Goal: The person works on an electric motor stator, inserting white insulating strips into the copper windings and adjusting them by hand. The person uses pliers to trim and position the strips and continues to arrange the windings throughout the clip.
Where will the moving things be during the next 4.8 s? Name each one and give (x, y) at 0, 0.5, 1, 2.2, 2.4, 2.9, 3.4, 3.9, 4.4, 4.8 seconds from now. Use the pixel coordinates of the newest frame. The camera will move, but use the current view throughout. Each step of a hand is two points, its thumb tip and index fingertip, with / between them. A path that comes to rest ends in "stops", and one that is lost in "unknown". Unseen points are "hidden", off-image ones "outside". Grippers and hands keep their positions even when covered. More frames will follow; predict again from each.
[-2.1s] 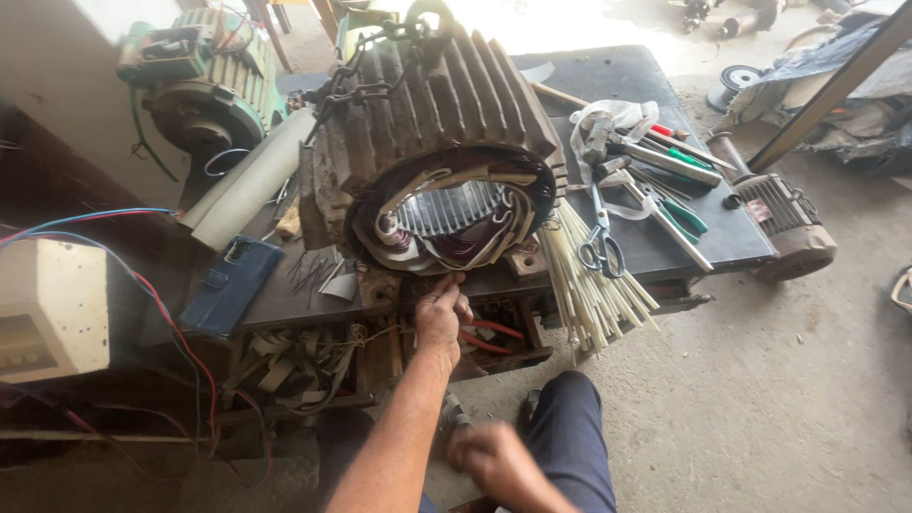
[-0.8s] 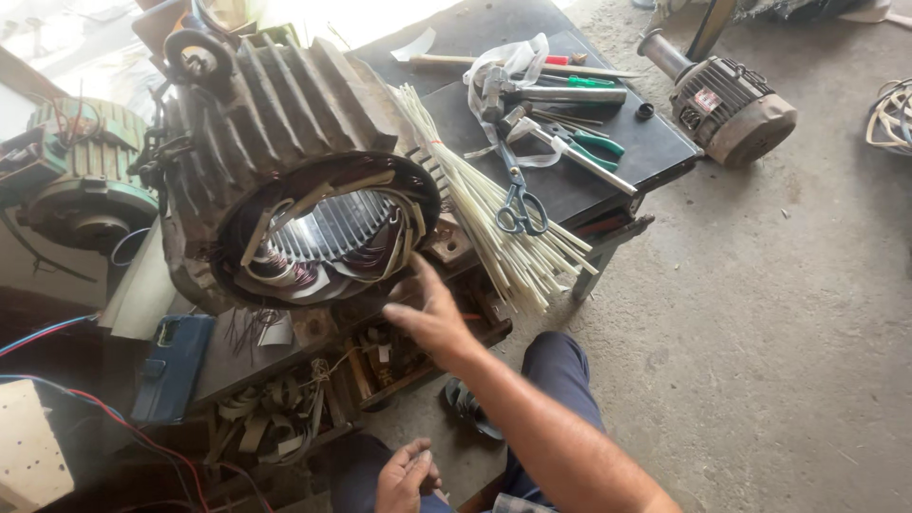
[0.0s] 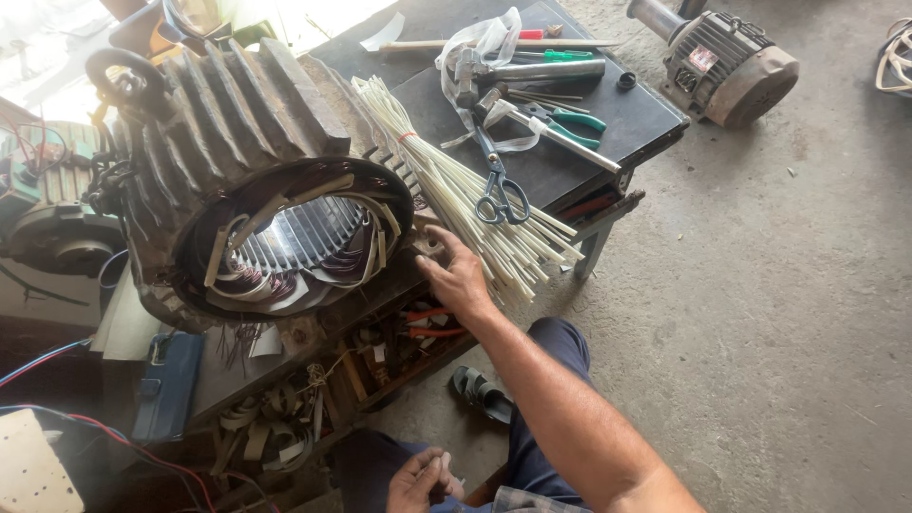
thin copper lead wires: hidden (418, 250) (411, 256) (375, 283) (383, 272) (398, 282) (414, 298) (404, 291) stops
left hand: (436, 460)/(442, 456) (441, 464)/(446, 451) (444, 474)/(448, 460) (371, 280)/(387, 273) (383, 273)/(398, 271) (387, 269)/(397, 268) (393, 273)/(404, 272) (401, 284)/(411, 285) (401, 327)/(407, 318) (404, 327)/(413, 321)
right hand: (422, 261)/(429, 230) (437, 266)/(424, 246) (412, 253)/(413, 255) (387, 288)/(380, 281) (385, 286)/(386, 288) (396, 297)/(396, 306) (426, 327)/(425, 322) (426, 325)/(420, 316) (437, 322)/(428, 318) (433, 311)/(426, 313)

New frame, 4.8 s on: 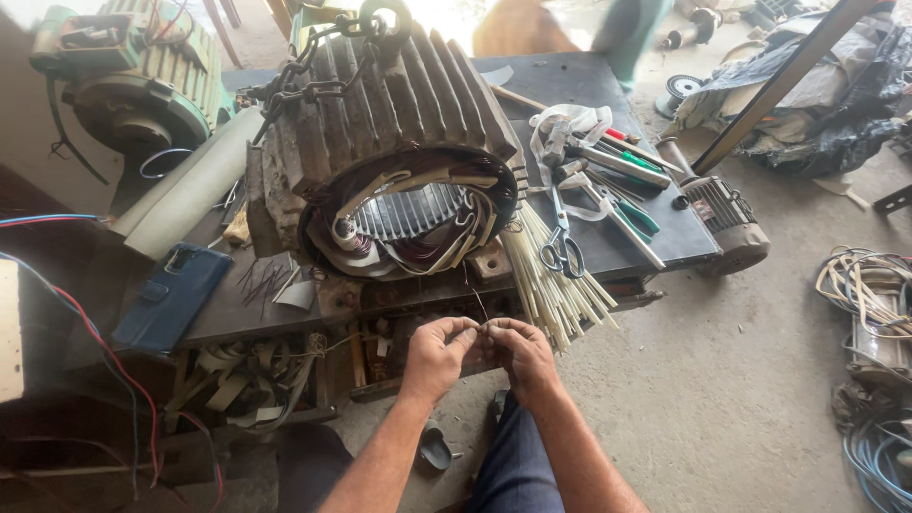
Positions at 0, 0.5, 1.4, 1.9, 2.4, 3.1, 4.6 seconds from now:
thin copper lead wires: (480, 305) (480, 306) (469, 314) hidden hidden (461, 340) hidden
left hand: (475, 331)/(481, 329) (476, 332)/(476, 329) (464, 338)/(462, 346) (473, 367)/(469, 382) (437, 325)/(437, 317) (461, 297)/(470, 287) (468, 320)/(477, 315)
right hand: (495, 328)/(486, 327) (489, 327)/(482, 333) (480, 339)/(476, 345) (468, 285)/(455, 286) (464, 289)/(451, 272) (500, 419)/(493, 403) (505, 440)/(502, 445)

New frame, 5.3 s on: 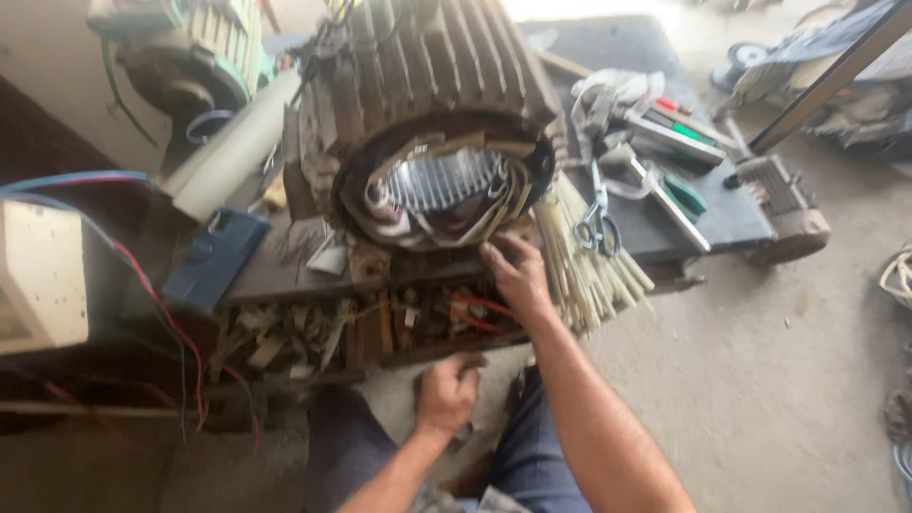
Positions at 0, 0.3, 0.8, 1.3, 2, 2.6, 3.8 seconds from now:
left hand: (470, 372)/(480, 362) (454, 308)/(457, 303) (420, 394)/(425, 390) (431, 405)/(435, 402) (475, 399)/(483, 393) (509, 282)/(521, 277) (532, 329)/(540, 320)
right hand: (486, 248)/(489, 241) (478, 262)/(476, 263) (546, 332)/(548, 332) (539, 223)/(539, 229) (546, 251)/(537, 242) (522, 277)/(532, 267) (509, 247)/(520, 221)

